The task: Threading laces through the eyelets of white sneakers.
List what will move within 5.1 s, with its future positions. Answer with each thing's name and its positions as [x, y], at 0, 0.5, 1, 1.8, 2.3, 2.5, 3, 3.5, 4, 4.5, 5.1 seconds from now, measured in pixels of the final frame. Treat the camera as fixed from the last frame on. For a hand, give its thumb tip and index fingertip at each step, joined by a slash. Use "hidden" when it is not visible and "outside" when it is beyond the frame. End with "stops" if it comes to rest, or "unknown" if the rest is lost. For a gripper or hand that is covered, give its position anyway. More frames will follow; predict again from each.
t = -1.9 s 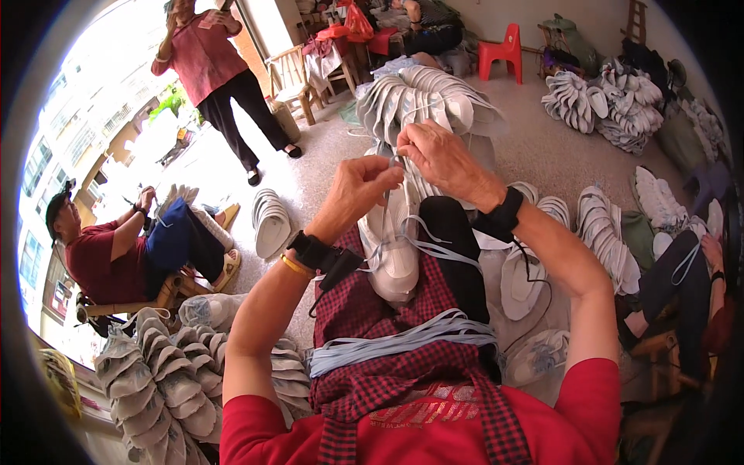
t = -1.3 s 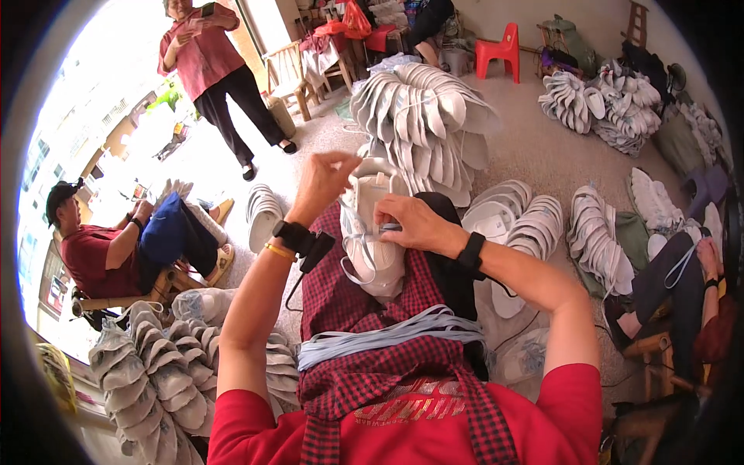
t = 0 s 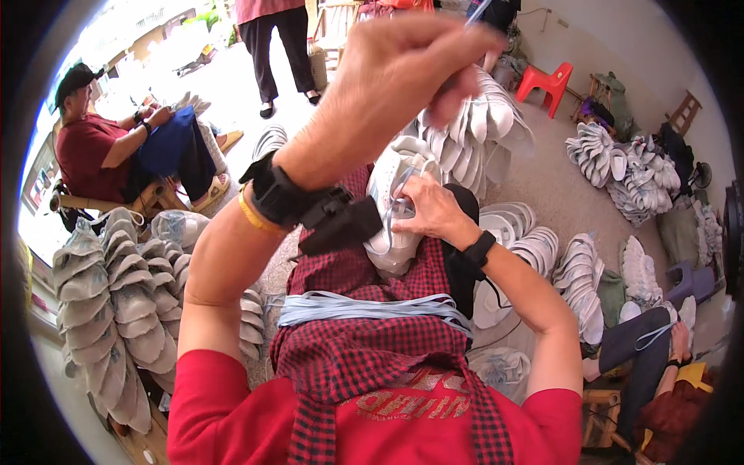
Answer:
light blue shoelace: [395, 205] [382, 195] [336, 184] [380, 213] [390, 208] [393, 203] [411, 206] [405, 199] [402, 183] [382, 204] [395, 169]
left hand: [481, 55]/[483, 63] [354, 87]/[361, 102] [330, 40]/[337, 48] [379, 190]/[381, 207] [391, 188]/[394, 200] [394, 184]/[399, 195] [421, 141]/[427, 153] [422, 118]/[439, 129] [417, 110]/[439, 125] [411, 95]/[417, 116] [454, 41]/[446, 45]
right hand: [397, 226]/[401, 198] [395, 226]/[398, 194] [397, 230]/[398, 201] [396, 229]/[398, 200] [396, 225]/[397, 195] [404, 210]/[404, 197] [432, 175]/[429, 169] [439, 149]/[436, 137] [427, 88]/[416, 87] [411, 214]/[421, 150] [414, 233]/[415, 184]

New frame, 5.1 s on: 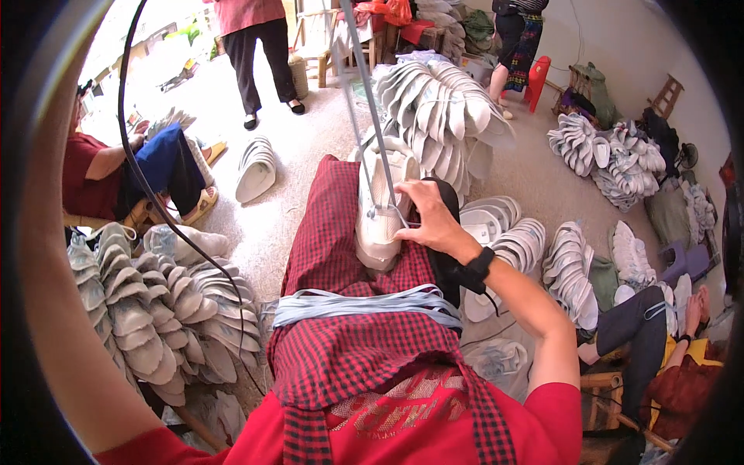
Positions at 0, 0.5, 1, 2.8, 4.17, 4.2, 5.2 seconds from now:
light blue shoelace: [374, 174] [359, 122] [369, 126] [379, 178] [383, 211] [383, 211] [381, 186]
right hand: [398, 236]/[396, 188] [424, 178]/[424, 174] [636, 325]/[688, 259] [371, 115]/[368, 134] [376, 148]/[371, 148] [376, 148]/[371, 148] [337, 61]/[340, 68]

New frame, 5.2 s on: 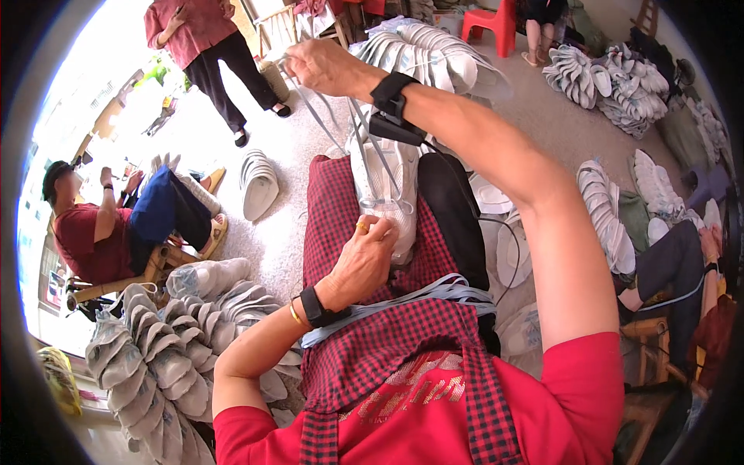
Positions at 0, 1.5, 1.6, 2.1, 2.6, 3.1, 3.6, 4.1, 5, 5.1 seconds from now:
light blue shoelace: [373, 174] [379, 189] [379, 189] [381, 188] [381, 192] [375, 145] [373, 172] [389, 190] [394, 192] [386, 193]
left hand: [387, 255]/[391, 248] [385, 216]/[372, 211] [382, 216]/[369, 212] [370, 203]/[368, 197] [370, 207]/[359, 207] [392, 254]/[395, 245] [367, 185]/[367, 180] [318, 167]/[331, 179] [239, 189]/[234, 186] [251, 175]/[241, 162]
right hand: [286, 60]/[295, 66] [368, 125]/[367, 136] [367, 125]/[367, 136] [368, 125]/[368, 138] [365, 125]/[365, 137] [276, 11]/[287, 7] [208, 86]/[225, 125] outside [471, 142]/[472, 140] [422, 164]/[430, 161]

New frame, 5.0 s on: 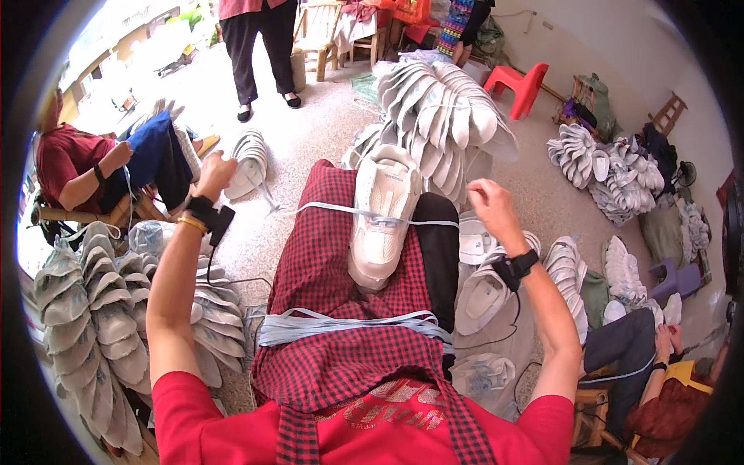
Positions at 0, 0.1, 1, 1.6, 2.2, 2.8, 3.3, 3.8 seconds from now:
light blue shoelace: [378, 215] [372, 214] [382, 212] [381, 214] [384, 236] [382, 221] [376, 223] [375, 223]
left hand: [234, 163]/[229, 158] [253, 154]/[247, 137] [351, 211]/[347, 197] [182, 151]/[183, 153] unknown
right hand: [471, 192]/[472, 190] [423, 199]/[430, 198] [414, 221]/[422, 216] [530, 225]/[532, 223] [698, 286]/[697, 285] [552, 242]/[550, 237] [412, 220]/[417, 219] [401, 219]/[408, 216]

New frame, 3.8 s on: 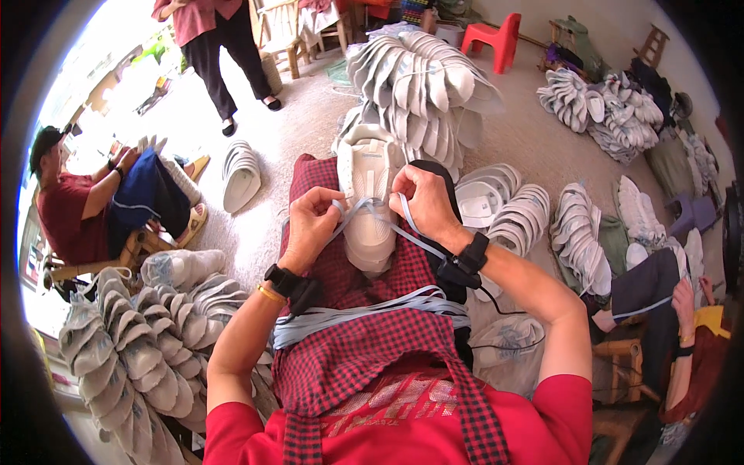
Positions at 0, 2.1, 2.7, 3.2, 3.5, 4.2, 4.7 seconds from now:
light blue shoelace: [369, 206] [375, 209] [370, 212] [364, 201] [370, 204] [367, 201] [353, 192]
left hand: [339, 203]/[341, 199] [354, 197]/[347, 193] [363, 188]/[352, 187] [375, 142]/[379, 156] [374, 132]/[386, 151] [377, 131]/[388, 139] [131, 242]/[136, 241]
right hand: [393, 197]/[400, 192] [392, 192]/[395, 186] [373, 164]/[375, 170] [358, 115]/[353, 125] [375, 156]/[374, 152] [373, 177]/[370, 172] [541, 141]/[533, 141]

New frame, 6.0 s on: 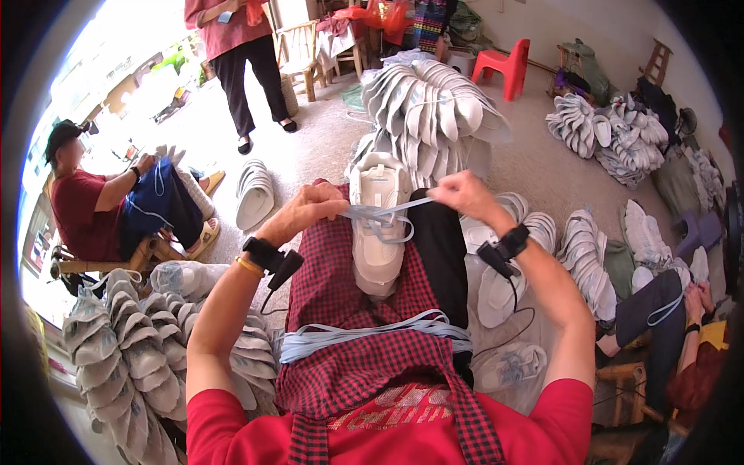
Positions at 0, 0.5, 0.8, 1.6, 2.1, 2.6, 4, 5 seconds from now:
left hand: [346, 203]/[339, 216] [357, 237]/[348, 215] [358, 236]/[350, 215] [356, 232]/[351, 218] [355, 231]/[351, 221] [353, 231]/[350, 220] [277, 220]/[272, 221] [164, 203]/[168, 196]
right hand: [431, 192]/[452, 201] [469, 191]/[474, 179] [422, 251]/[414, 241] [417, 251]/[413, 234] [422, 223]/[432, 214] [419, 204]/[417, 201] [408, 213]/[409, 199] [577, 182]/[571, 174]

